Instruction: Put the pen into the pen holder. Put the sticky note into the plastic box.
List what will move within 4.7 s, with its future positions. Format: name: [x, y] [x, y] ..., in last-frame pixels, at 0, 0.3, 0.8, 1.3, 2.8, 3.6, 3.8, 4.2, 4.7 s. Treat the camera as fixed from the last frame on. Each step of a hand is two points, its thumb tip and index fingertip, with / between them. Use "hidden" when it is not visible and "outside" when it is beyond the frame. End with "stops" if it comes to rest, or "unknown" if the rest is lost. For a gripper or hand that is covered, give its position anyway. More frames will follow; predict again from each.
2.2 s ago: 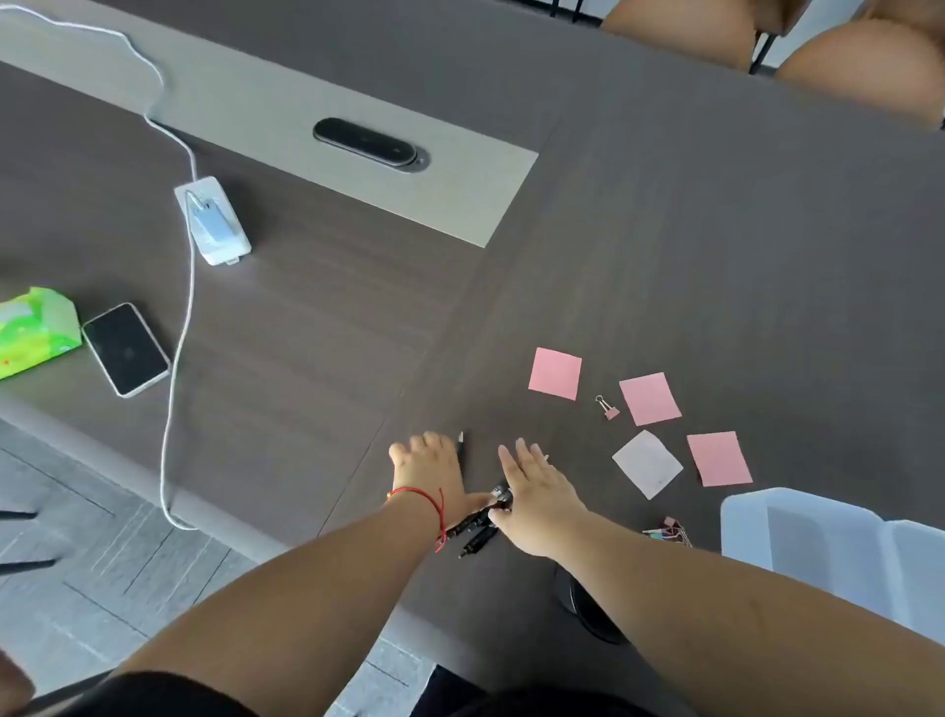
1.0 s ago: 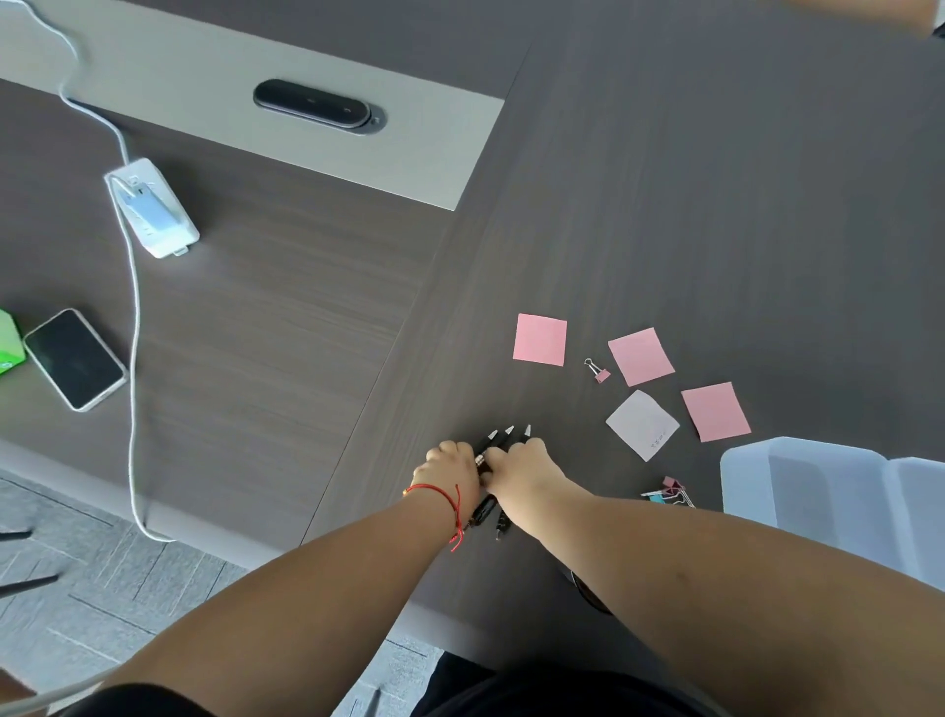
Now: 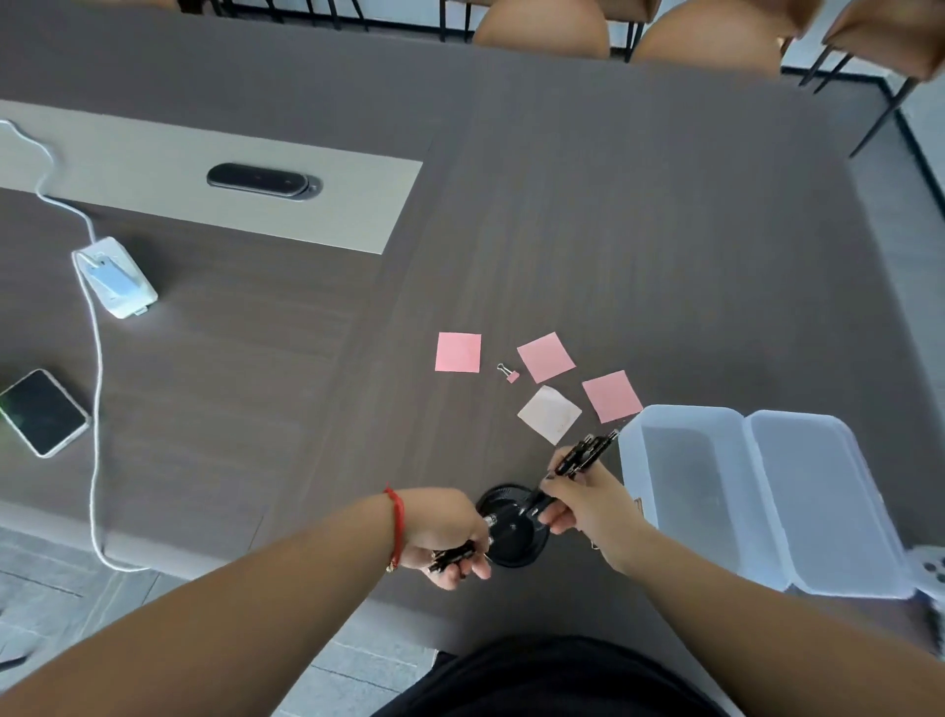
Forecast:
bunch of black pens: [571, 466] [556, 483] [525, 525] [498, 507] stops
black pen: [458, 553] [465, 549] [485, 525] [486, 486] stops
pink sticky note: [458, 352] [458, 352] [458, 352] [458, 352] [487, 322] [547, 338] [544, 320] [591, 341] hidden
pink sticky note: [545, 358] [545, 358] [545, 358] [545, 358] [545, 358] [557, 330] hidden hidden hidden
pink sticky note: [613, 396] [613, 396] [613, 396] [613, 396] [545, 429] [570, 352] [576, 330] [617, 352] [690, 463]
pale whitish sticky note: [549, 414] [549, 414] [549, 414] [549, 414] [541, 401] [568, 337] [570, 322] [614, 343] [700, 460]
left hand: [477, 555]/[479, 553] [479, 542]/[481, 550] [500, 516]/[498, 536] [489, 460]/[452, 473] [488, 331]/[479, 333] [555, 350]/[564, 345] [564, 356]/[578, 325] [614, 370]/[650, 338] [650, 441]/[664, 438]
right hand: [549, 486]/[552, 479] [534, 505]/[528, 503] [548, 522]/[534, 476] [588, 432]/[582, 413] [549, 419]/[555, 416] [586, 341]/[581, 346] [587, 320]/[588, 322] [624, 357]/[641, 340] [718, 470]/[709, 471]

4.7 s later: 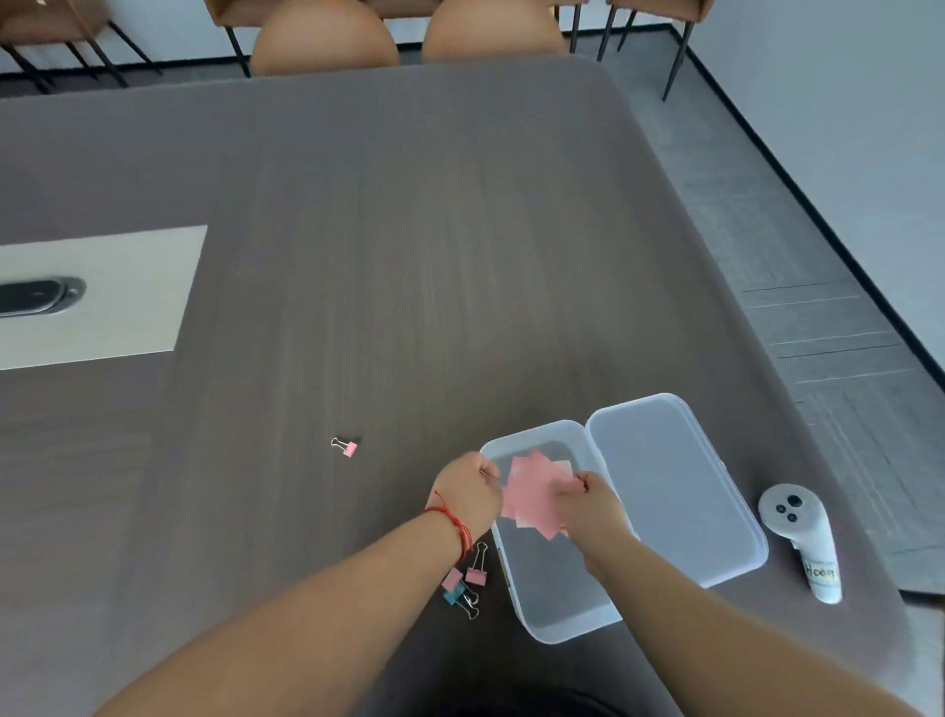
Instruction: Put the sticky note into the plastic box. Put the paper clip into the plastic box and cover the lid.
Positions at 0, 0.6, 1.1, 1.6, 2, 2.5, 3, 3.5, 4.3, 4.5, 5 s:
pink sticky note: [537, 494] [515, 484] [526, 493] stops
pale whitish sticky note: [549, 485] [530, 472] [539, 486] stops
pink binder clip: [345, 446] [345, 446] [347, 471] [348, 495] [422, 475] [475, 511] [521, 542] stops
pair of teal and pink binder clips: [432, 540] [432, 540] [429, 548] [426, 557] [477, 512] [526, 540] [567, 562] [580, 567] [609, 577] stops
cluster of three pink and teal binder clips: [464, 584] [464, 584] [464, 584] [464, 584] [464, 584] [464, 584] [464, 584] [472, 590] [485, 599] [485, 596] [465, 588]
left hand: [489, 489]/[500, 482] [356, 470]/[356, 469] [352, 469]/[360, 439] [343, 504]/[341, 502] [422, 459]/[424, 464] [527, 536]/[533, 529] [490, 622]/[464, 572] [486, 626]/[482, 600] [490, 585]/[465, 585] [490, 585]/[473, 589] [477, 563]/[461, 589]
right hand: [564, 494]/[559, 495] [520, 495]/[552, 466] [422, 566]/[403, 508] [437, 558]/[427, 544] [468, 515]/[465, 507] [565, 569]/[563, 545] [566, 567]/[562, 522] [570, 588]/[555, 543] [710, 567]/[703, 555] [717, 562]/[710, 550] [726, 575]/[723, 575]

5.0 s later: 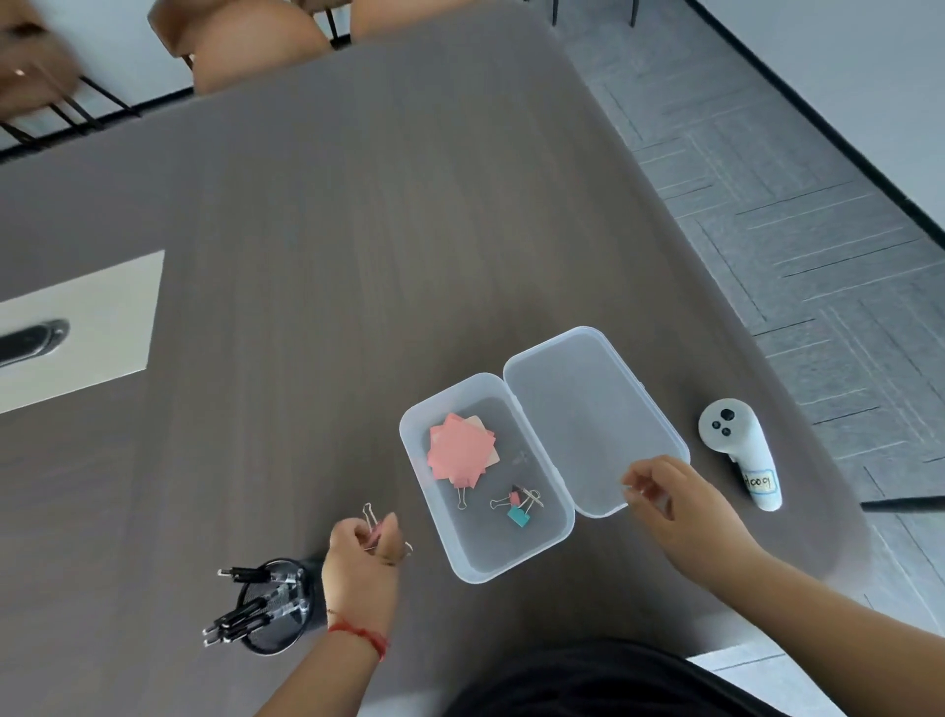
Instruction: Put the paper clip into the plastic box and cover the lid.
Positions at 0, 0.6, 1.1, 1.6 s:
cluster of three pink and teal binder clips: [378, 537] [495, 483] [501, 488] [458, 509]
translucent plastic box lid: [595, 420] [595, 420] [599, 418] [501, 447]
left hand: [392, 513]/[379, 539] [493, 456]/[492, 467] [504, 490]/[497, 469] [409, 528]/[417, 517]
right hand: [628, 493]/[622, 493] [635, 490]/[626, 508] [628, 500]/[632, 518] [553, 567]/[564, 560]

